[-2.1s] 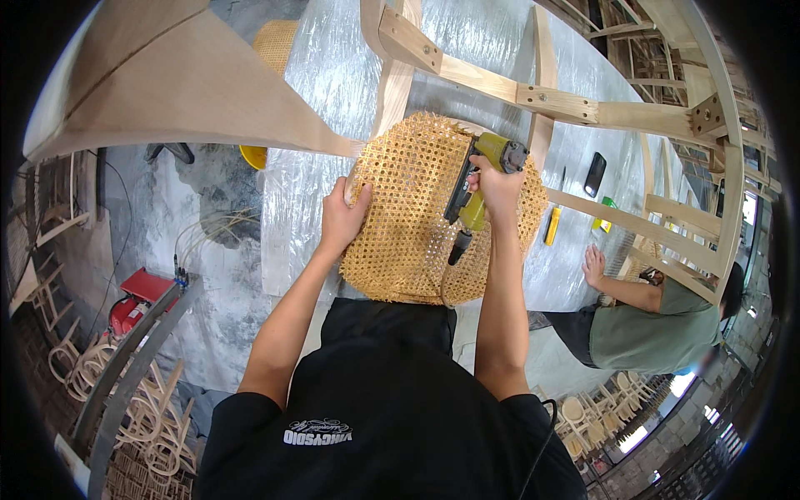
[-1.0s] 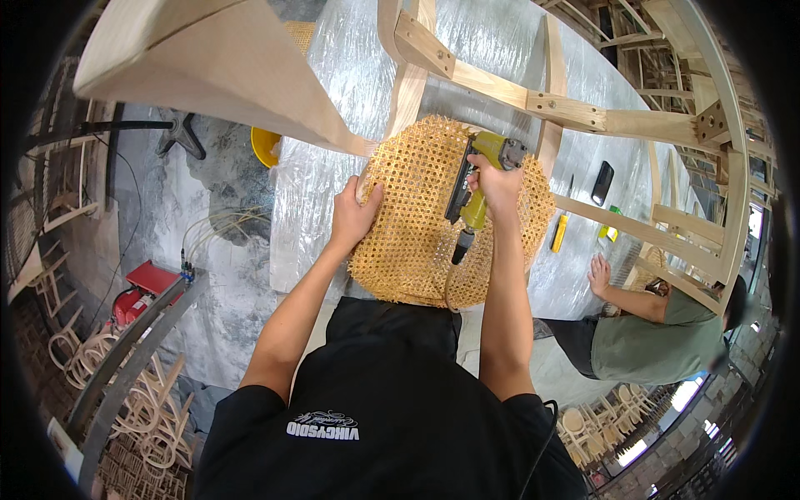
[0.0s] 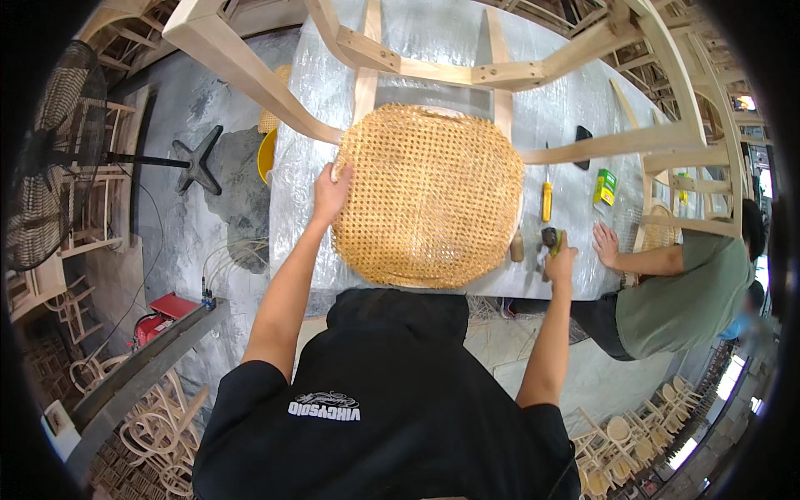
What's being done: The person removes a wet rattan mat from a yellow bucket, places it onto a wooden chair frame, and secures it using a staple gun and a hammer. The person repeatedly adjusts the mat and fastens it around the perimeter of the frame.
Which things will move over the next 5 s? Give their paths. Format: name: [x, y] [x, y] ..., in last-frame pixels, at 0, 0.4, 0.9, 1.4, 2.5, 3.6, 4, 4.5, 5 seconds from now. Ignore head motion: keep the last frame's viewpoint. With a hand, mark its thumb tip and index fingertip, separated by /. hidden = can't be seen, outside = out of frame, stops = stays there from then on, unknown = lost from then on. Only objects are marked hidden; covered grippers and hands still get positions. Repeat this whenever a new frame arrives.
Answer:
yellow-green staple gun: [554, 250] [545, 263] [546, 271] stops
wooden-handled chisel: [516, 241] [516, 241] [510, 230] [538, 246] [530, 235] [530, 230] [526, 228] [517, 225] [519, 232]
left hand: [352, 162]/[340, 164] [425, 216]/[425, 185] [488, 229]/[496, 195] [501, 231]/[503, 199] [490, 233]/[501, 205] [427, 233]/[435, 206] [475, 247]/[484, 220] [360, 183]/[322, 179] [357, 189]/[340, 192]
right hand: [546, 253]/[562, 227] [531, 260]/[541, 239] [502, 240]/[516, 227] [546, 250]/[534, 246] [531, 246]/[537, 230] [534, 240]/[537, 231] [527, 239]/[534, 235] [525, 234]/[524, 235] [518, 241]/[529, 244]

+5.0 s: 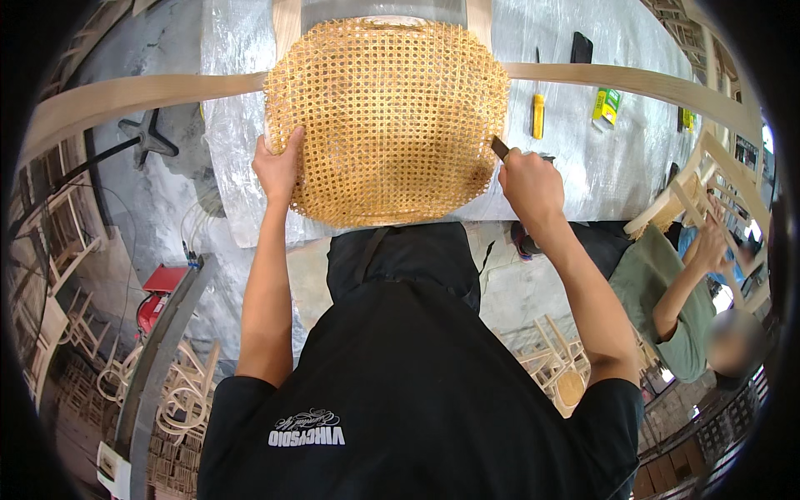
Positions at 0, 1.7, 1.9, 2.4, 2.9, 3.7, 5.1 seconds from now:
wooden-handled chisel: [505, 152] [503, 123] [503, 123] [503, 123] [503, 123] [496, 138] [511, 156]
left hand: [301, 128]/[284, 133] [472, 152]/[467, 113] [475, 156]/[476, 120] [474, 158]/[478, 124] [487, 166]/[484, 125] [489, 168]/[482, 124] [492, 172]/[490, 129]
right hand: [505, 166]/[518, 169] [482, 137]/[490, 137] [491, 131]/[505, 134] [484, 127]/[492, 135] [485, 128]/[494, 136] [492, 148]/[501, 144] [509, 168]/[525, 169]

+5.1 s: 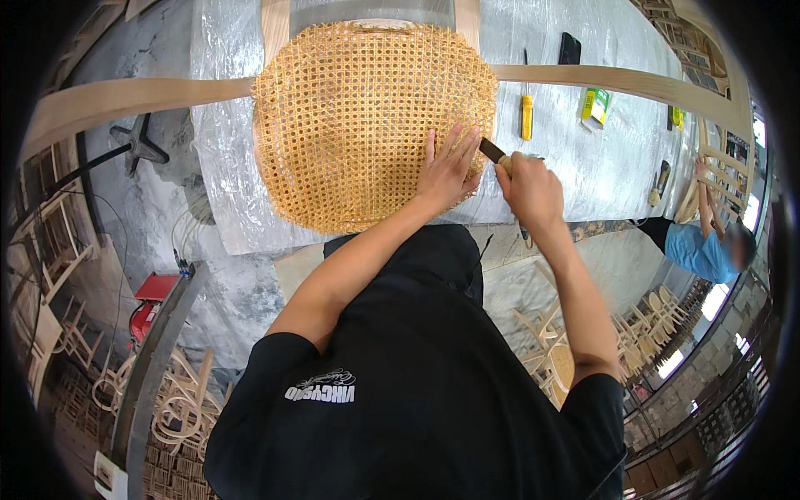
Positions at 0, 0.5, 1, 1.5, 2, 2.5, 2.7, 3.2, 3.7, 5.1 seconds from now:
wooden-handled chisel: [500, 157] [497, 153] [495, 154] [496, 148] [502, 145] [505, 141] [504, 140] [507, 144] [496, 147] [495, 163]
left hand: [481, 174]/[479, 131] [465, 161]/[457, 120] [290, 135]/[260, 135] [290, 124]/[262, 128] [292, 124]/[266, 127] [294, 121]/[265, 122] [292, 124]/[263, 124] [290, 129]/[263, 130] [288, 136]/[262, 137] [290, 127]/[262, 131]
right hand: [498, 169]/[514, 170] [494, 163]/[511, 169] [493, 168]/[511, 176] [491, 156]/[508, 163] [508, 152]/[516, 156] [497, 150]/[516, 152] [499, 149]/[517, 150] [504, 153]/[523, 155] [497, 154]/[515, 161] [492, 172]/[508, 181]

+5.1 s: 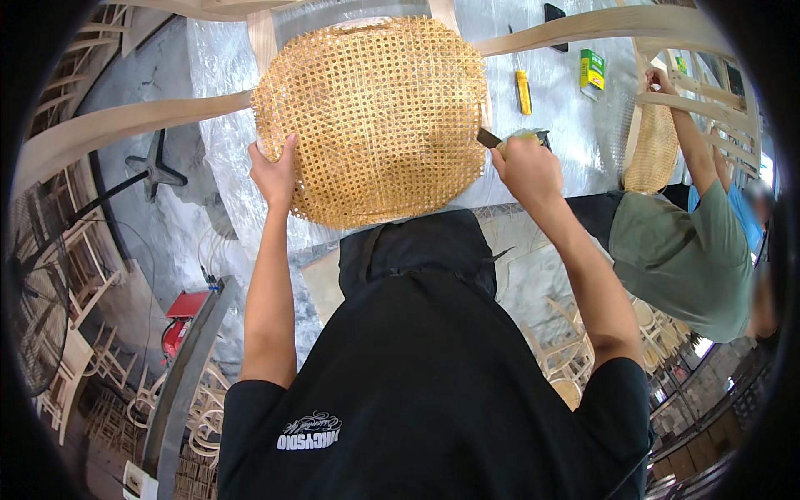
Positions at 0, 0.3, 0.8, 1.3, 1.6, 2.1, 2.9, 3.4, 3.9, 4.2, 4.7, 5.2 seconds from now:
wooden-handled chisel: [496, 144] [491, 149] [501, 124] [500, 110] [491, 110] [497, 115] [487, 158] [532, 151] [490, 152] [490, 152] hidden hidden
left hand: [295, 134]/[270, 141] [296, 144]/[271, 149] [298, 132]/[272, 138] [297, 132]/[272, 137] [296, 140]/[272, 146] [296, 131]/[270, 137] [297, 136]/[271, 143] [286, 141]/[249, 141] [464, 143]/[468, 109] [464, 146]/[465, 111] [466, 148]/[464, 114] [459, 146]/[458, 111]
right hand: [494, 153]/[512, 160] [494, 155]/[511, 165] [495, 133]/[518, 136] [499, 120]/[518, 117] [501, 121]/[507, 122] [495, 125]/[516, 124] [484, 165]/[498, 174] [533, 161]/[541, 165] [492, 165]/[502, 156] [493, 162]/[500, 159] [479, 145]/[477, 125] [481, 148]/[481, 126]

